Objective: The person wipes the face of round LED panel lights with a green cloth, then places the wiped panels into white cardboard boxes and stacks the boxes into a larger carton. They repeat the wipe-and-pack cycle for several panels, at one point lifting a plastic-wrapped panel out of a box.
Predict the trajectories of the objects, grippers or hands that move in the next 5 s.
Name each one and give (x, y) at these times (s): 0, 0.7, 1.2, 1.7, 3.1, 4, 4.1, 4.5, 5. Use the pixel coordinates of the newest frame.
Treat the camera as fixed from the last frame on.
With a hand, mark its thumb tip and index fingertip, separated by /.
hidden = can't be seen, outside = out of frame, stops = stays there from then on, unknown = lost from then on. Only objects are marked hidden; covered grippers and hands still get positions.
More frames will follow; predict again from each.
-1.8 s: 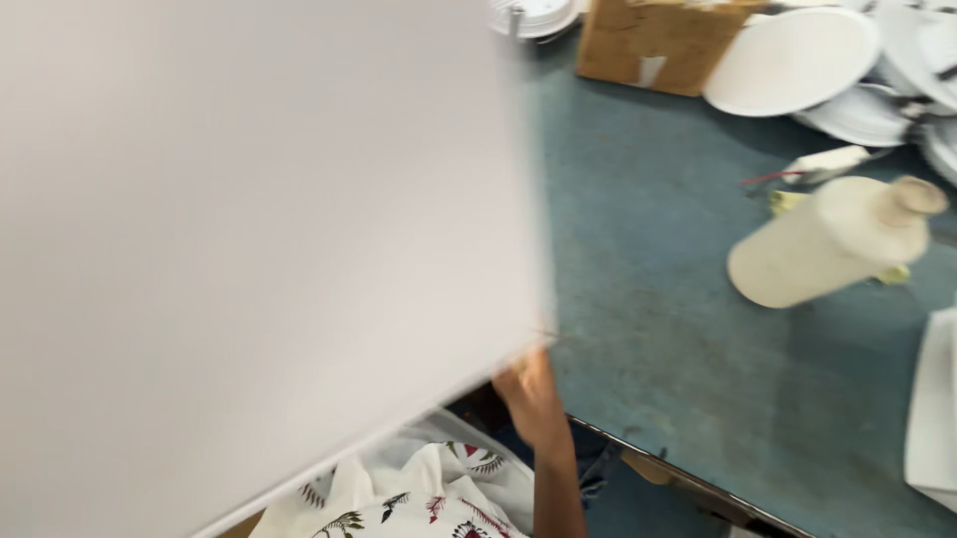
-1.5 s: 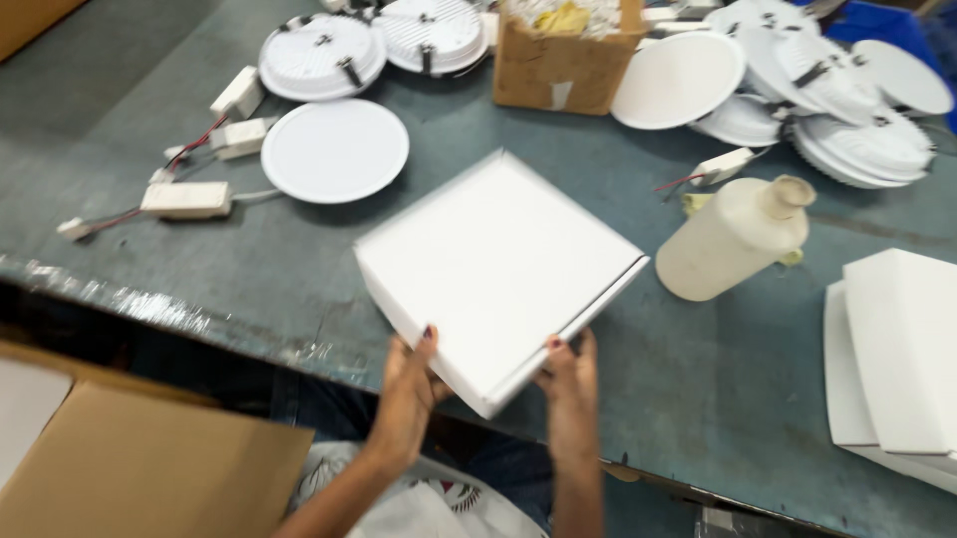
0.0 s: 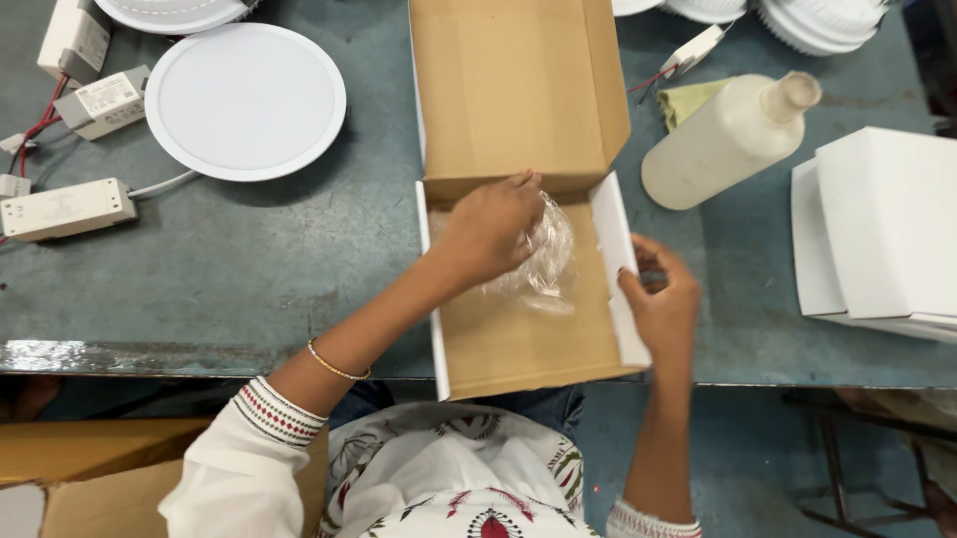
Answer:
white cardboard box with hinged lid: (531, 276) (632, 258) stops
clear plastic bag: (538, 254) (474, 285) (531, 275) outside (176, 180) (197, 189) (222, 188) (289, 164) (389, 146)
round white LED panel with wired driver: (245, 102) (245, 102) (245, 102) (245, 102) (487, 319) (454, 316) (440, 370) (461, 304) (455, 307)
left hand: (536, 240)/(532, 207) (427, 222)/(423, 199) (342, 230)/(361, 232) outside (289, 238)/(295, 163) (369, 289)/(363, 219) (392, 279)/(384, 202) (413, 329)/(423, 256) (453, 370)/(480, 300)
right hand: (625, 274)/(634, 243) (701, 246)/(676, 215) (733, 204)/(720, 206) (438, 326)/(448, 268) (586, 336)/(572, 313) (539, 344)/(531, 304) (536, 366)/(525, 321) (545, 335)/(540, 300) (548, 337)/(538, 299)

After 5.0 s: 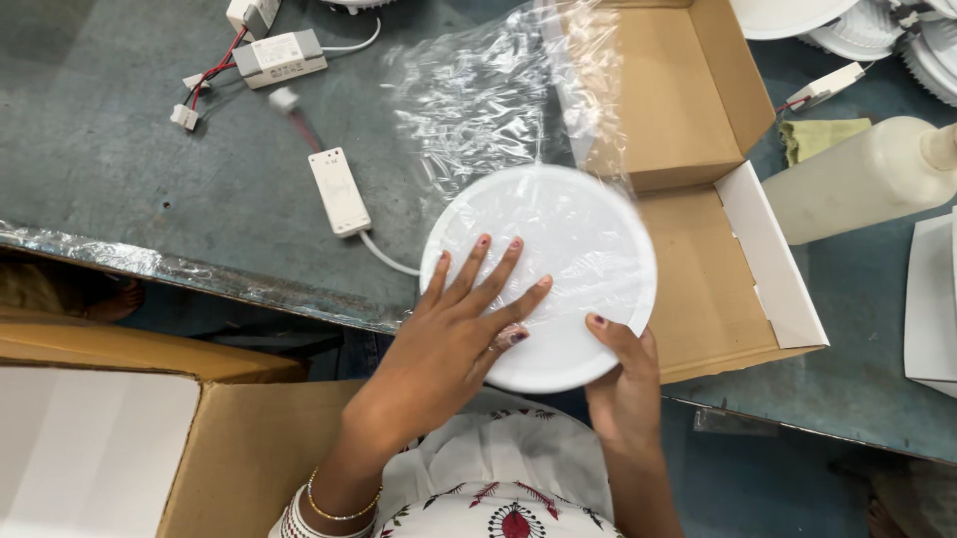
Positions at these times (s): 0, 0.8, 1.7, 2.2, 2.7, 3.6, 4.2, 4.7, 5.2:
white cardboard box with hinged lid: (695, 247) (695, 247) (695, 247) (695, 247) (695, 247) (695, 247) (695, 247) (651, 259) (533, 208)
clear plastic bag: (508, 142) (556, 207) (555, 211) (527, 190) (565, 220) (501, 174) (753, 328) (947, 197) (537, 223)
round white LED panel with wired driver: (538, 278) (554, 248) (575, 241) (575, 229) (542, 210) (520, 211) (772, 363) outside (528, 237)
left hand: (519, 334)/(552, 280) (597, 404)/(643, 347) (537, 353)/(543, 310) (490, 271)/(460, 268) (462, 298)/(482, 255) (505, 357)/(512, 339) (656, 467)/(689, 382) (573, 284)/(586, 201) (450, 261)/(468, 183)
right hand: (598, 326)/(592, 294) (598, 338)/(623, 302) (685, 289)/(659, 263) (644, 322)/(636, 305) (576, 318)/(611, 264) (585, 322)/(667, 255) (812, 429)/(795, 409) (878, 317)/outside (593, 273)/(566, 241)

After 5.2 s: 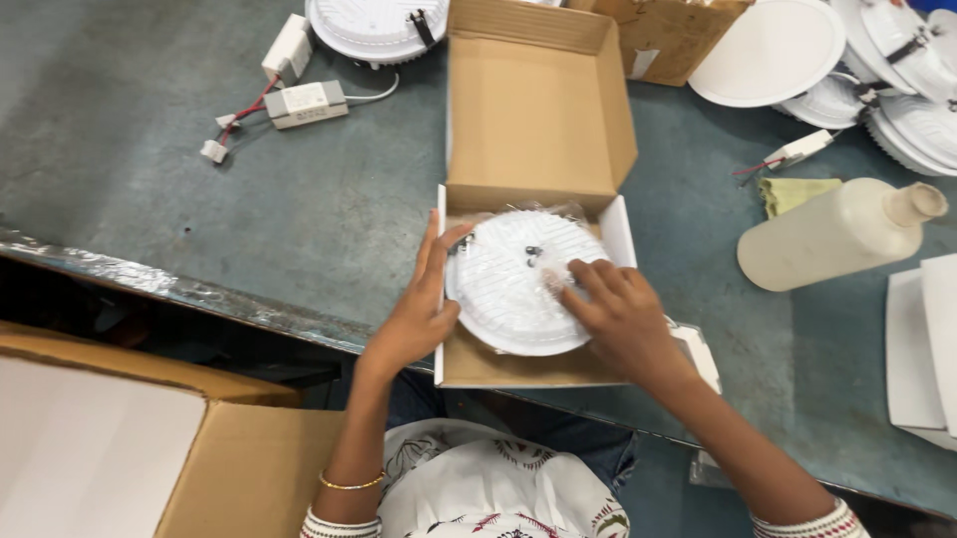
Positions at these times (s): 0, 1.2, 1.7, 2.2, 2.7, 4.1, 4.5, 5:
white cardboard box with hinged lid: (534, 254) (537, 260) (537, 260) (537, 260) (535, 256) (615, 301) (608, 223) (616, 221)
left hand: (452, 301)/(473, 230) (559, 344)/(557, 310) (563, 344)/(549, 311) (557, 333)/(549, 311) (557, 332)/(549, 308) (469, 318)/(457, 255) (466, 92)/(457, 113) (470, 90)/(451, 106)
right hand: (589, 318)/(563, 287) (597, 253)/(621, 216) (582, 283)/(576, 250) (537, 234)/(506, 202) (626, 106)/(626, 97) (741, 309)/(738, 267) (802, 119)/(780, 177) (762, 186)/(767, 233)

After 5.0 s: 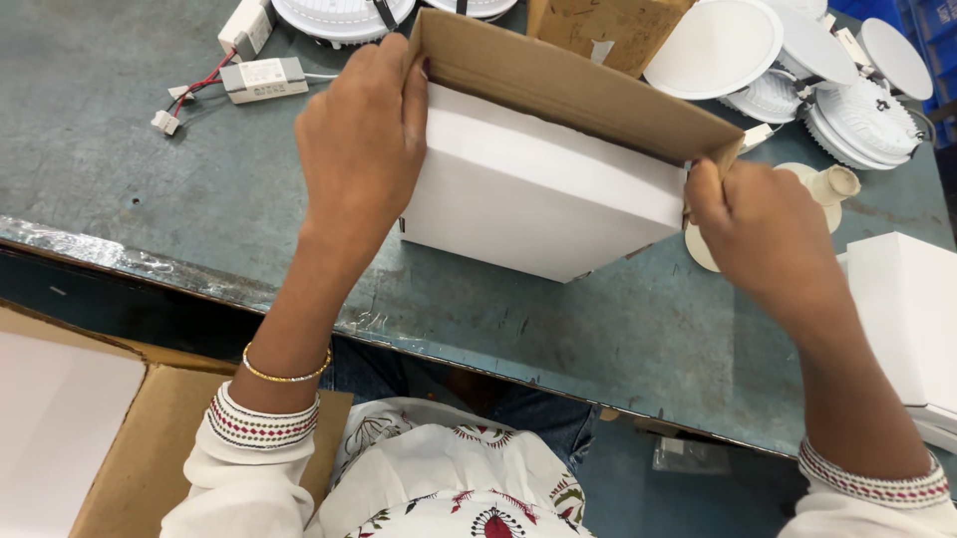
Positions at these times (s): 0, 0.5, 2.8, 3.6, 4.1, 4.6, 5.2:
white cardboard box with hinged lid: (546, 179) (546, 177) (23, 476) (23, 476) (23, 476) (23, 476) hidden
left hand: (419, 61)/(401, 76) (421, 85)/(395, 91) (413, 202)/(420, 186) (407, 79)/(393, 66) (477, 115)/(471, 89) (472, 130)/(467, 112) (472, 132)/(469, 116)
right hand: (697, 164)/(705, 212) (679, 181)/(702, 197) unknown

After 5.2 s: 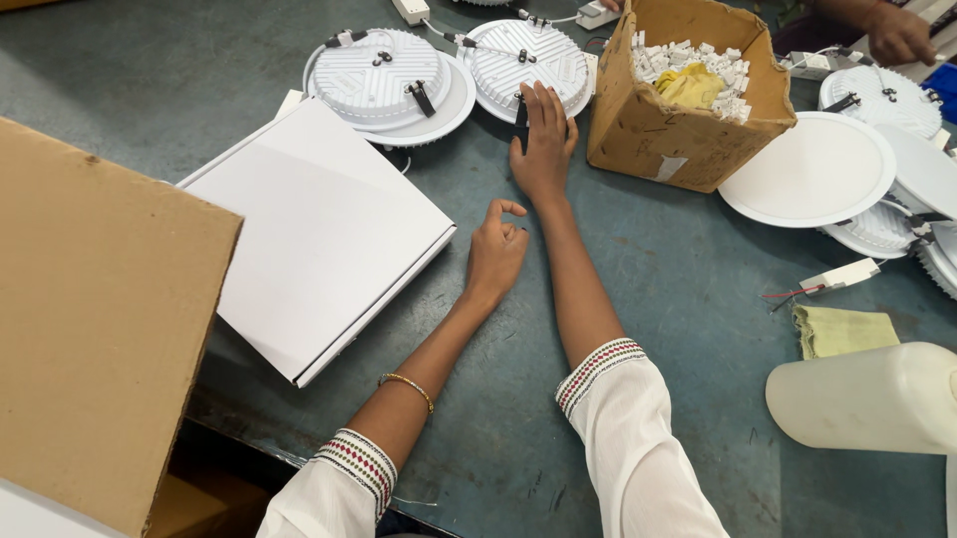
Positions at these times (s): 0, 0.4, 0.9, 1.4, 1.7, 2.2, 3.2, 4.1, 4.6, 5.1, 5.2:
left hand: (519, 232)/(517, 214) (520, 234)/(521, 218) (523, 234)/(526, 223) (525, 234)/(528, 226) (525, 235)/(528, 227) (524, 235)/(527, 224) (530, 242)/(533, 237) stops
right hand: (518, 143)/(525, 86) (518, 143)/(524, 86) (518, 142)/(524, 86) (519, 141)/(526, 85) (520, 138)/(532, 79) (527, 142)/(544, 83) (537, 142)/(544, 88) stops

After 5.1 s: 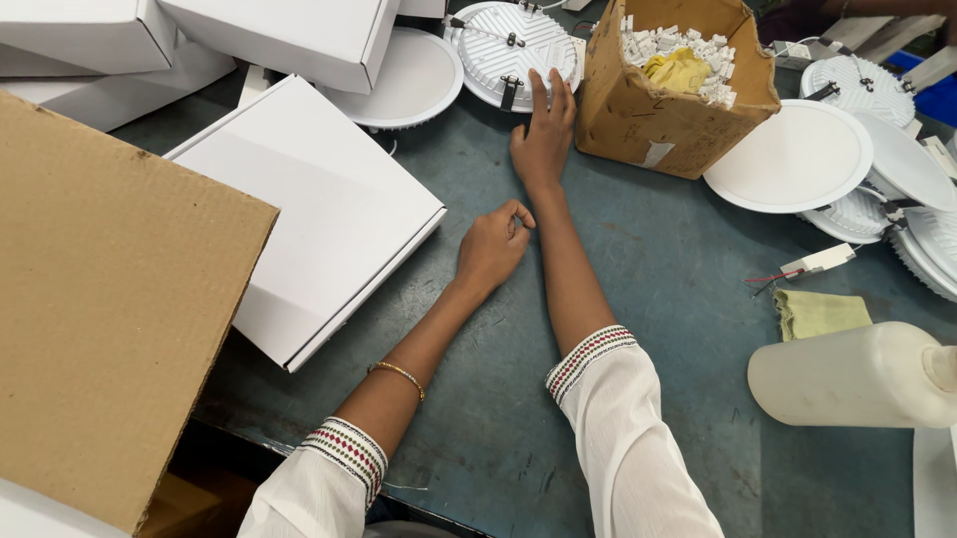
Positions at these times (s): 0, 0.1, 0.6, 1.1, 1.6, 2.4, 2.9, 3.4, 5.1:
round white LED panel with wired driver: (514, 54) (514, 54) (514, 54) (514, 54) (514, 54) (519, 36) (519, 63) (516, 135) (583, 408)
round white LED panel with wired driver: (398, 78) (398, 78) (398, 78) hidden hidden hidden hidden hidden (528, 291)
left hand: (522, 230)/(525, 225) (522, 229)/(525, 224) (523, 229)/(525, 224) (523, 230)/(525, 226) (523, 231)/(525, 227) (530, 218)/(536, 214) (517, 199)/(523, 198) (485, 173)/(445, 153) (569, 271)/(562, 230)
right hand: (526, 129)/(532, 73) (526, 128)/(533, 73) (527, 129)/(534, 72) (525, 129)/(531, 72) (525, 130)/(532, 73) (535, 92)/(526, 49) (530, 109)/(523, 68) (554, 183)/(540, 142) (722, 440)/(689, 475)

